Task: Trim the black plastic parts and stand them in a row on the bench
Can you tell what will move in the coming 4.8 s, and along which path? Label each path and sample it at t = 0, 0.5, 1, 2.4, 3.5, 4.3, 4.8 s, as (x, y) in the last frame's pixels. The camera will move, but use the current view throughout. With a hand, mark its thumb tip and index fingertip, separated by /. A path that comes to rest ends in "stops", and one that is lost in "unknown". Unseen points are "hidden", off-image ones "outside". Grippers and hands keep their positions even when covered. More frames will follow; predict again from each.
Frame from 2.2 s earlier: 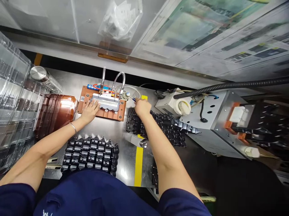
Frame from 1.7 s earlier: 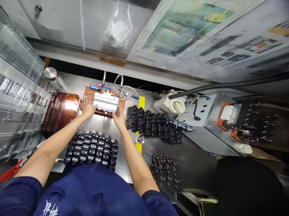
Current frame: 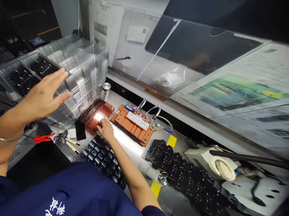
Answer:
amber film strip: hidden (97, 116) (100, 120) (154, 150) (141, 123) stops
left hand: (74, 97)/(71, 78) (91, 114)/(90, 118) (102, 132)/(101, 135) (140, 127)/(140, 127) (133, 117)/(130, 118) (132, 116)/(129, 115) (132, 116)/(128, 115)
right hand: (101, 127)/(103, 119) (94, 138)/(92, 133) (101, 129)/(100, 128) (156, 162)/(151, 159) (149, 132)/(147, 134) (148, 129)/(147, 133) (148, 129)/(147, 133)

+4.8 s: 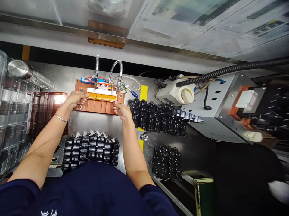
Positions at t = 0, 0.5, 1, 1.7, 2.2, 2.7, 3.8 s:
black plastic part: (115, 152) (118, 150) (102, 101) (103, 97) (102, 96) (102, 96) hidden
left hand: (90, 95)/(86, 97) (78, 102)/(78, 105) (93, 110)/(95, 108) (94, 105)/(95, 100) (90, 98)/(86, 93) (91, 98)/(86, 93) unknown
right hand: (115, 100)/(116, 104) (115, 161)/(116, 156) (100, 112)/(98, 107) (136, 93)/(136, 88) (121, 97)/(122, 93) (119, 98)/(120, 93) (68, 149)/(67, 142)

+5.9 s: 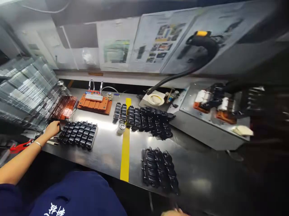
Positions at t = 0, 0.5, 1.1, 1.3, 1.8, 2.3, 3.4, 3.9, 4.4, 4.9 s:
amber film strip: hidden hidden (66, 106) (65, 107) (61, 105) (63, 107) (102, 107) (99, 101) (97, 99) (97, 99)
glossy amber backing sheet: (66, 109) (66, 109) (66, 109) (68, 108) (65, 106) (66, 108) (73, 101) stops
left hand: (60, 126)/(62, 123) (62, 117)/(66, 114) (53, 111)/(56, 118) (56, 109)/(60, 112) (57, 110)/(61, 111) (58, 110)/(61, 112) (121, 97)/(121, 95) (97, 95)/(97, 103) (91, 97)/(87, 97) (90, 98)/(87, 97)
right hand: (181, 197)/(182, 189) (68, 116)/(69, 112) (65, 115)/(65, 117) (61, 114)/(61, 115) (58, 108)/(56, 110) (62, 107)/(63, 107) (104, 106)/(102, 108) (105, 97)/(105, 99) (104, 100)/(104, 102) (104, 101)/(104, 102)

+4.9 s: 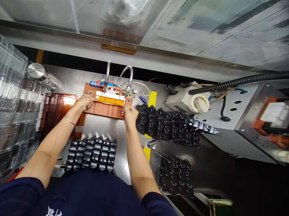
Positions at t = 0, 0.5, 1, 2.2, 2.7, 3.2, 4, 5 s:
black plastic part: (112, 154) (112, 154) (114, 153) (110, 102) (109, 100) (108, 102) (77, 159) outside
blue-handled valve lever: (143, 100) (143, 100) (143, 100) (144, 95) (144, 94) stops
glossy amber backing sheet: (70, 113) (70, 113) (64, 115) (66, 111) (66, 111) (66, 111) (66, 111) (67, 114)
left hand: (98, 100)/(92, 99) (97, 101)/(94, 100) (64, 126)/(62, 116) (101, 106)/(103, 101) (98, 99)/(93, 96) (98, 107)/(93, 102) (39, 203)/(42, 215) (30, 165)/(27, 174)
right hand: (123, 105)/(124, 108) (125, 107)/(126, 112) (113, 157)/(114, 152) (142, 98)/(143, 95) (143, 96)/(142, 95) unknown

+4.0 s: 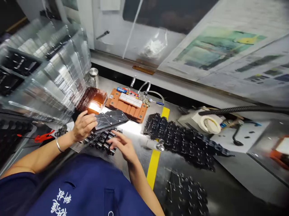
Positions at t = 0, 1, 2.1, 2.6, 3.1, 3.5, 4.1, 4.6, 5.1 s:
black plastic part: (109, 120) (48, 44) (48, 44) (48, 44) (48, 44) (48, 44) hidden hidden hidden
amber film strip: hidden hidden (92, 108) (93, 108) (99, 113) (118, 117) (142, 125) (142, 121) (138, 111)
blue-handled valve lever: (159, 104) (159, 104) (159, 104) (159, 104) (159, 104) (159, 104) (159, 104) (164, 107) (160, 105)
left hand: (91, 126)/(98, 125) (78, 117)/(74, 121) (86, 114)/(85, 112) (88, 112)/(87, 112) (92, 113)/(90, 112) (86, 109)/(85, 110) (123, 108)/(126, 108) (170, 110)/(170, 108) (141, 104)/(136, 109)
right hand: (111, 141)/(109, 133) (90, 118)/(88, 116) (84, 113)/(84, 114) (87, 113)/(88, 115) (89, 116)/(91, 118) (127, 115)/(126, 119) (151, 132)/(147, 132) (155, 127)/(149, 125) (152, 114)/(150, 116)

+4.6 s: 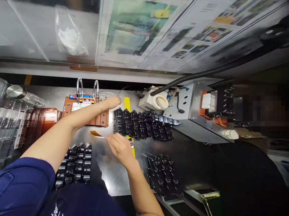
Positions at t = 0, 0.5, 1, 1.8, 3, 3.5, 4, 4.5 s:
black plastic part: (87, 164) (87, 164) (87, 164) (87, 164) (88, 162) (97, 136) (87, 113) (89, 109)
amber film strip: (97, 134) (92, 122) (88, 110) (88, 110) (88, 108) (88, 108) (88, 108) hidden
blue-handled valve lever: (119, 102) (110, 105) (110, 105) (110, 105) (110, 105) (110, 105) (110, 105) (113, 103)
left hand: (123, 104)/(123, 102) (89, 115)/(87, 122) (75, 110)/(72, 112) (74, 108)/(72, 110) (69, 119)/(69, 119) (69, 117)/(70, 117) (81, 122)/(83, 119) (81, 114)/(86, 112)
right hand: (108, 140)/(103, 140) (102, 124)/(102, 126) (97, 113)/(99, 116) (99, 112)/(101, 115) (84, 157)/(92, 145) (97, 146)/(97, 137) (85, 122)/(83, 118) (114, 104)/(113, 103)

